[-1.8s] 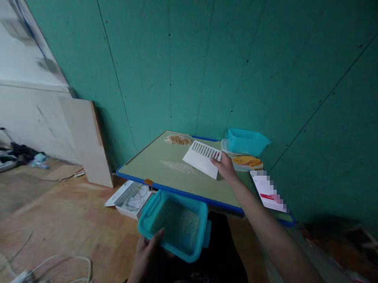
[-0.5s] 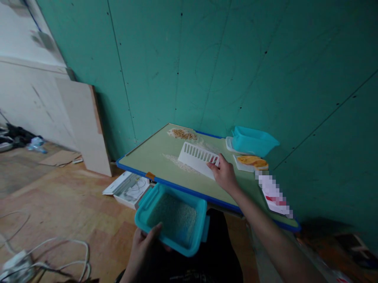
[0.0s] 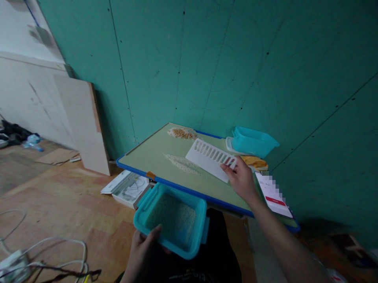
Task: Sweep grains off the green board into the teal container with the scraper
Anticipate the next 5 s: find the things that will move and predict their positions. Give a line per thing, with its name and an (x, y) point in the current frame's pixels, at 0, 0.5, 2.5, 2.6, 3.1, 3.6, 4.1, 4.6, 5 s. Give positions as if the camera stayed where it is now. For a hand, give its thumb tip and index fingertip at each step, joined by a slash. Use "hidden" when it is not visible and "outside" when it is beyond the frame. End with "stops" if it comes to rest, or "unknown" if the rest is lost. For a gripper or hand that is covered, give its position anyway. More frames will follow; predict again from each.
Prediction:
teal plastic container with latches: (171, 220) (171, 220) (164, 213) (164, 212) (164, 211) (157, 207) (158, 207) (149, 203) (148, 203)
white slotted plastic scraper: (211, 160) (217, 175) (201, 172) (198, 173) (190, 169) (186, 167) (180, 173) (177, 158) (170, 167)
left hand: (163, 224)/(164, 247) (161, 224)/(162, 241) (153, 217)/(154, 240) (153, 215)/(154, 239) (152, 210)/(153, 234) (146, 208)/(147, 228) (146, 207)/(147, 228) (137, 204)/(138, 223) (135, 204)/(137, 222)
right hand: (221, 165)/(225, 165) (228, 182)/(233, 183) (210, 172)/(213, 167) (208, 172)/(210, 168) (201, 169)/(204, 164) (194, 166)/(199, 163) (189, 171)/(193, 167) (185, 157)/(189, 155) (179, 165)/(183, 161)

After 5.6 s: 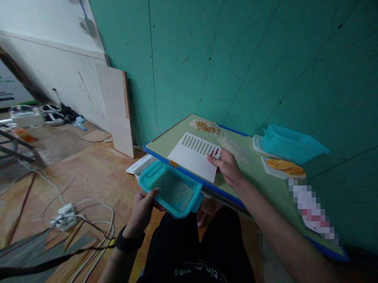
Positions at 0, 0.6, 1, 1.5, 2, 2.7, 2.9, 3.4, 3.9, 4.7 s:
teal plastic container with latches: (171, 189) (198, 208) (200, 205) (199, 200) (200, 200) (194, 198) (193, 198) (191, 197) (191, 197) (185, 193)
white slotted plastic scraper: (196, 156) (270, 185) (245, 171) (224, 166) (217, 168) (250, 172) (237, 164) (219, 161) (209, 165) (202, 161)
left hand: (160, 189)/(160, 206) (187, 203)/(188, 227) (191, 200)/(192, 221) (189, 193)/(189, 211) (190, 193)/(189, 211) (184, 191)/(185, 210) (182, 191)/(183, 209) (182, 189)/(182, 208) (180, 189)/(180, 208) (175, 187)/(175, 205)
right hand: (206, 155)/(209, 152) (286, 194)/(288, 189) (258, 175)/(261, 173) (236, 167)/(238, 164) (229, 169)/(230, 164) (264, 176)/(266, 171) (248, 166)/(251, 164) (230, 161)/(232, 158) (221, 165)/(222, 162) (214, 161)/(217, 158)

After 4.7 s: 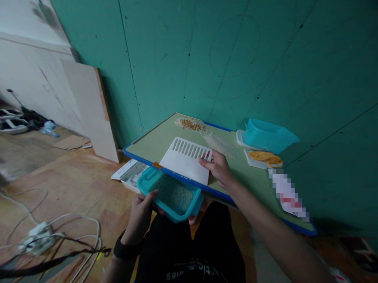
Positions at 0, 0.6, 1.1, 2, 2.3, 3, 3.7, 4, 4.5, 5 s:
teal plastic container with latches: (170, 195) (172, 196) (170, 194) (165, 191) (164, 190) (158, 189) stops
white slotted plastic scraper: (187, 160) (217, 157) (213, 154) (178, 157) (177, 157) (184, 139) (178, 138) (177, 142) (170, 154) (170, 154)
left hand: (159, 190)/(160, 208) (162, 192)/(161, 210) (159, 188)/(158, 205) (152, 182)/(151, 199) (151, 183)/(150, 197) (148, 181)/(146, 196) (144, 179)/(142, 196) (146, 181)/(144, 197) (146, 182)/(146, 199) (147, 182)/(147, 199)
right hand: (198, 159)/(201, 156) (229, 160)/(232, 155) (223, 156)/(226, 154) (188, 156)/(192, 153) (188, 154)/(192, 152) (191, 139)/(194, 138) (186, 140)/(189, 138) (185, 142)/(189, 140) (179, 153)/(183, 150) (179, 153)/(184, 150)

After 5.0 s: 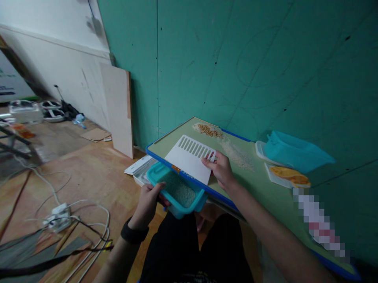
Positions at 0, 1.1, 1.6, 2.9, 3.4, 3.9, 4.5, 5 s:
teal plastic container with latches: (177, 190) (195, 204) (197, 202) stops
white slotted plastic scraper: (191, 158) (269, 183) (239, 166) (235, 165) (250, 167) (228, 160) (215, 166) (214, 171)
left hand: (167, 183)/(166, 200) (185, 194)/(183, 212) (188, 191)/(187, 210) (186, 191)/(184, 207) stops
right hand: (201, 158)/(205, 155) (284, 189)/(288, 186) (251, 169)/(253, 167) (250, 171)/(251, 167) (262, 170)/(265, 167) (240, 162)/(242, 158) (227, 167)/(230, 165) (226, 172)/(228, 168)

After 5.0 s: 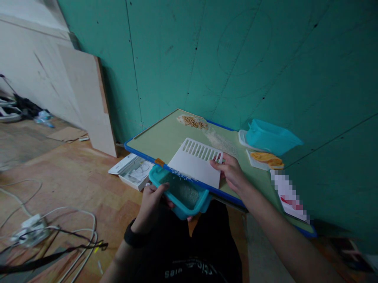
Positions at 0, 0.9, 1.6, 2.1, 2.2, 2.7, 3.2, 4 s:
white slotted plastic scraper: (197, 161) (194, 159) (224, 146) (213, 152) (212, 153) (196, 148) (191, 148) (186, 158)
right hand: (209, 161)/(211, 157) (205, 159)/(208, 156) (233, 149)/(237, 147) (224, 154)/(226, 151) (222, 154)/(225, 151) (207, 148)/(210, 147) (201, 148)/(205, 146) (197, 157)/(200, 154)

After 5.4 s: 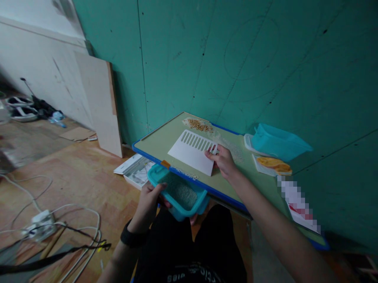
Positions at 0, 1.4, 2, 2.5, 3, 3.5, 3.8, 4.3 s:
white slotted plastic scraper: (193, 152) (237, 160) (199, 144) (189, 155) (187, 160) (204, 136) (198, 140) (187, 155)
right hand: (204, 152)/(208, 150) (246, 163)/(249, 159) (209, 145)/(212, 142) (200, 155)/(204, 152) (199, 159)/(202, 156) (212, 138)/(216, 135) (206, 141)/(210, 138) (198, 155)/(202, 153)

